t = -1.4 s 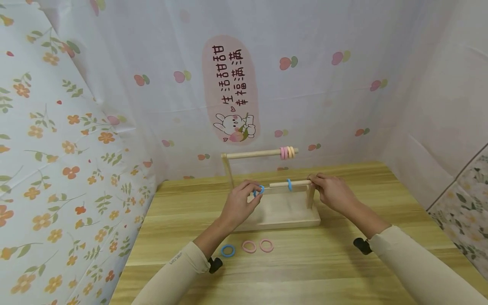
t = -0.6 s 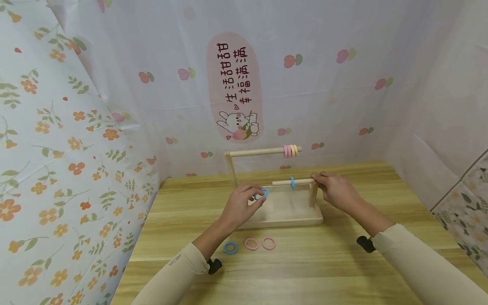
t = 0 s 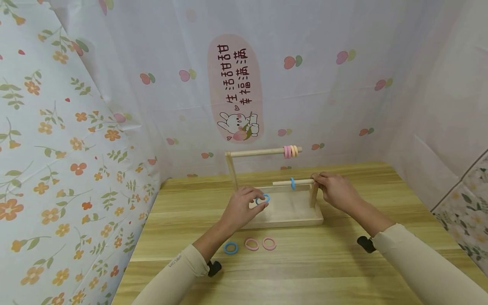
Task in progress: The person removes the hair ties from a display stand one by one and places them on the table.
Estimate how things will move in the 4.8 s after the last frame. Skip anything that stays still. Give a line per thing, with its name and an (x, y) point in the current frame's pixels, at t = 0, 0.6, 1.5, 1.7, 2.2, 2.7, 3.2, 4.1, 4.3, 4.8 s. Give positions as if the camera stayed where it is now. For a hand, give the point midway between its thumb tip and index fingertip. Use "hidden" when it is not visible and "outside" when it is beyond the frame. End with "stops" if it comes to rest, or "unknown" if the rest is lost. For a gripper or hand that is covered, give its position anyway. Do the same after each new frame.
blue hair tie: (263, 200) (269, 211) (276, 223) (277, 224) (280, 228) (283, 233) (285, 238) (287, 243) stops
left hand: (269, 204) (275, 216) (281, 227) (282, 228) (285, 233) (288, 237) (290, 240) (291, 246) stops

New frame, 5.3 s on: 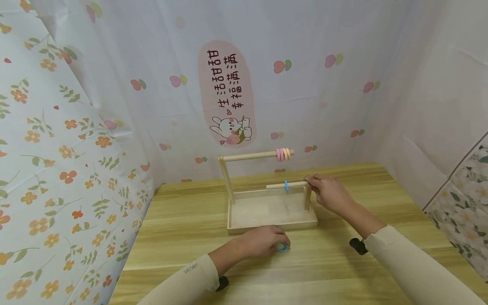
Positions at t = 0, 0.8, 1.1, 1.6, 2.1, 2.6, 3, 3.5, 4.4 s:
left hand: (287, 249) (288, 245) (285, 231) (275, 213) (266, 199) (267, 193) (269, 190) (274, 188) (284, 187)

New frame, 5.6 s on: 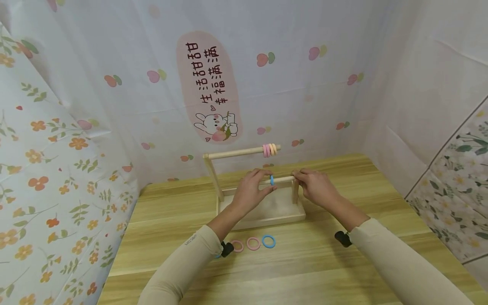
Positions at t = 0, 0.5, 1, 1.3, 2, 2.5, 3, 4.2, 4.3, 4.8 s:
blue hair tie: (272, 180) (265, 182) (260, 182) (257, 182) (250, 184) (248, 187) (250, 194) (260, 205) (261, 207) (265, 215)
left hand: (277, 181) (270, 183) (266, 182) (262, 182) (256, 185) (254, 187) (255, 196) (265, 207) (266, 209) (270, 216)

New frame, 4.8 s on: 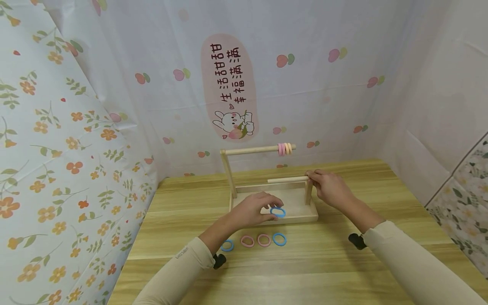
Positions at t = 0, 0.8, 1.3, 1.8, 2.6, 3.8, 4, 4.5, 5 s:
blue hair tie: (278, 213) (284, 220) (287, 226) (292, 233) (296, 239) (296, 237) (296, 237) (292, 236) (291, 237)
left hand: (283, 214) (287, 223) (289, 232) (293, 238) (299, 243) (304, 237) (304, 237) (304, 236) (299, 232)

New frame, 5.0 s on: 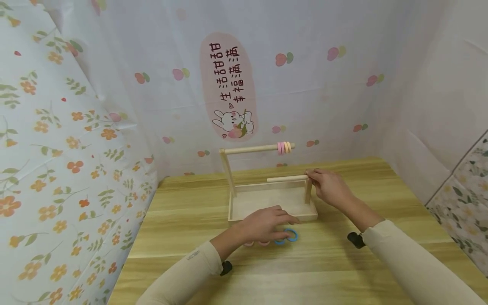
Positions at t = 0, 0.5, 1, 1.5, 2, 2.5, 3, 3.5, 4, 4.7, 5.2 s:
left hand: (298, 230) (282, 217) (262, 203) (246, 189) (234, 178) (226, 170) (220, 155) (225, 148) stops

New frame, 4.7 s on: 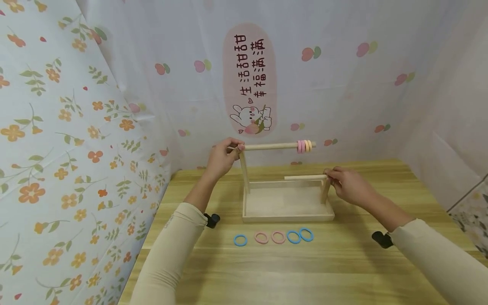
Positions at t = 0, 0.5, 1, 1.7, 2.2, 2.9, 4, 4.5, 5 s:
pale orange hair tie: (310, 146) (310, 146) (310, 146) (310, 146) (311, 145) (312, 145) (326, 152) (323, 163) (316, 174)
right hand: (330, 177) (325, 174) (323, 149) (311, 147) (313, 146) (312, 147) (325, 155) (324, 162) (316, 172)

